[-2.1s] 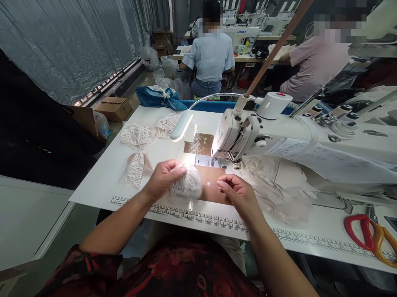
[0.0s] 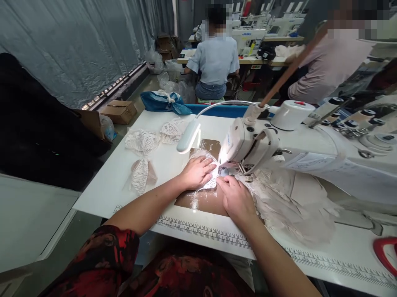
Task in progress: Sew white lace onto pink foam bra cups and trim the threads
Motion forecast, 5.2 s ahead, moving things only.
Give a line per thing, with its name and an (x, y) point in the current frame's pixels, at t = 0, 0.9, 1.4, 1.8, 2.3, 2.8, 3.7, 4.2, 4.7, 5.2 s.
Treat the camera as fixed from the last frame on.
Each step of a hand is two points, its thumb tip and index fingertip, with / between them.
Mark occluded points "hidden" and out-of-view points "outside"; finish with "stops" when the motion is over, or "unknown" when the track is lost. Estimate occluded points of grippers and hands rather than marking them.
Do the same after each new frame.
pink foam bra cup with white lace: (203, 169) (183, 183) (189, 178) (153, 174) (148, 175) stops
pink foam bra cup with white lace: (141, 175) (147, 187) (206, 223) (206, 220) (207, 217) (208, 235) (211, 240) (203, 231) (205, 233) (203, 224)
left hand: (213, 175)/(216, 167) (140, 186)/(140, 185) (189, 198)/(195, 189) (170, 197)/(168, 182) (183, 218)/(194, 209) (194, 228)/(200, 210) (202, 234)/(200, 213) (206, 223)/(205, 217) (208, 225)/(207, 219) (201, 192)/(195, 198)
right hand: (228, 191)/(217, 181) (186, 227)/(189, 192) (211, 219)/(207, 202) unknown

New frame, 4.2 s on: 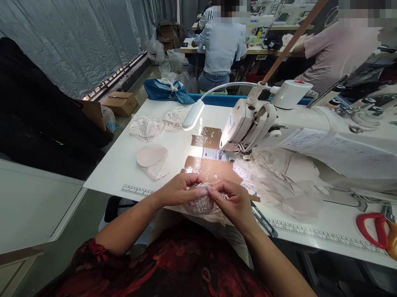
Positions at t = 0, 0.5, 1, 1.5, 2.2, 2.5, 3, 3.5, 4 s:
pink foam bra cup with white lace: (204, 202) (206, 203) (205, 196) (204, 159) (205, 160) (206, 155) (206, 153) (211, 174) (214, 176)
left hand: (207, 193)/(206, 191) (209, 194)/(208, 192) (203, 168)/(197, 174) (218, 167)/(215, 171) (218, 163)/(221, 161) (216, 162)/(222, 158) (212, 159)/(217, 152) (207, 161)/(209, 154) (218, 173)/(218, 166)
right hand: (209, 189)/(212, 197) (211, 188)/(211, 192) (217, 178)/(216, 179) (232, 170)/(223, 169) (229, 173)/(219, 163) (229, 173)/(219, 163) (229, 171)/(219, 164) (226, 175)/(215, 169) (227, 174)/(217, 169)

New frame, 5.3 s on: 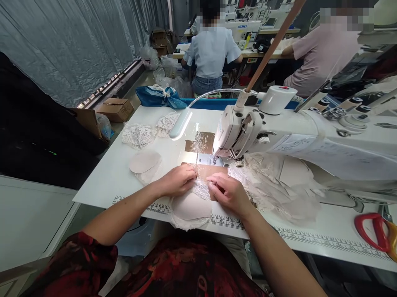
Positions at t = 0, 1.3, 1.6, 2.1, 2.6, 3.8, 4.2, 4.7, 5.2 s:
pink foam bra cup with white lace: (192, 205) (203, 192) (206, 194) (202, 184) (199, 170) (197, 173) stops
left hand: (194, 181)/(193, 183) (195, 166)/(196, 164) (209, 189)/(213, 180) (203, 178)/(212, 167) (201, 175)/(210, 172) (205, 183)/(215, 182) (206, 182)/(214, 183) (208, 183)/(215, 182) (204, 181)/(213, 176)
right hand: (211, 185)/(206, 179) (217, 180)/(215, 170) (223, 179)/(213, 173) (222, 177)/(214, 171) (225, 178)/(216, 173) (223, 184)/(218, 187) stops

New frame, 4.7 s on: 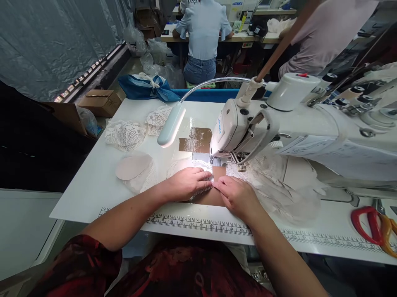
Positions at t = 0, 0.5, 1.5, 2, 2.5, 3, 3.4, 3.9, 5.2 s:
pink foam bra cup with white lace: (193, 176) (192, 176) (191, 162) (190, 157) (194, 174) (195, 174) (194, 172) (193, 170) (195, 161)
left hand: (206, 187)/(213, 184) (201, 184)/(211, 177) (201, 172)/(211, 169) (200, 167)/(211, 161) (204, 173)/(197, 168) (205, 176)/(209, 172) (205, 175)/(210, 169) (204, 175)/(207, 171) (205, 171)/(211, 166)
right hand: (221, 187)/(214, 187) (219, 187)/(214, 187) (219, 178)/(211, 171) (221, 177)/(211, 171) (223, 178)/(212, 171) (221, 177)/(210, 171) (219, 176)/(210, 170) (216, 186)/(205, 184) (218, 175)/(210, 171)

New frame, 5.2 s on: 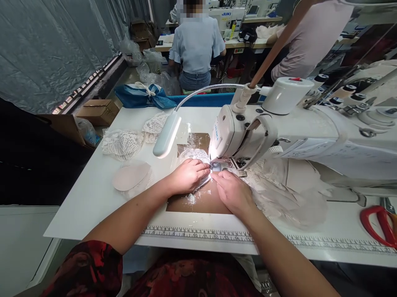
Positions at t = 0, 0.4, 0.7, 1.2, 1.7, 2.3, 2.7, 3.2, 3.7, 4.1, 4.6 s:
pink foam bra cup with white lace: (194, 167) (192, 165) (191, 165) (192, 167) (192, 168) (193, 168) (192, 167) (192, 164) (190, 159) (186, 158) (175, 153)
left hand: (205, 178)/(211, 171) (206, 181)/(211, 174) (206, 184)/(211, 179) (207, 182)/(211, 176) (206, 183)/(209, 174) (208, 184)/(209, 183) (208, 181)/(209, 180) (207, 182)/(211, 178) (205, 175)/(208, 170) (198, 167)/(200, 160) (160, 160)/(153, 149)

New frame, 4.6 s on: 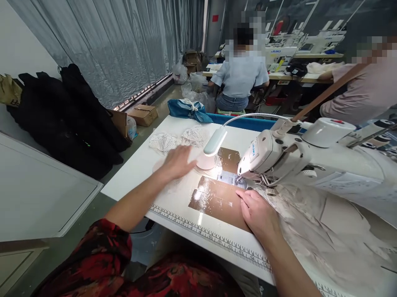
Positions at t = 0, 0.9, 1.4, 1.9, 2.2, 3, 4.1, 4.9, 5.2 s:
pink foam bra cup with white lace: (169, 169) (225, 207) (226, 209) (221, 205) (218, 199) (217, 194) stops
left hand: (195, 161)/(191, 151) (224, 186)/(233, 181) (232, 192)/(234, 191) (230, 195)/(237, 186) (228, 192)/(236, 184) (230, 195)/(231, 192) (231, 194)/(236, 193) (234, 188)/(231, 192) (234, 190)/(232, 193)
right hand: (245, 200)/(236, 192) (236, 205)/(240, 217) (241, 200)/(236, 197) (240, 196)/(237, 189) (240, 195)/(237, 191) (247, 200)/(235, 194) (245, 199)/(235, 192) (239, 193)/(237, 194) (241, 193)/(236, 196)

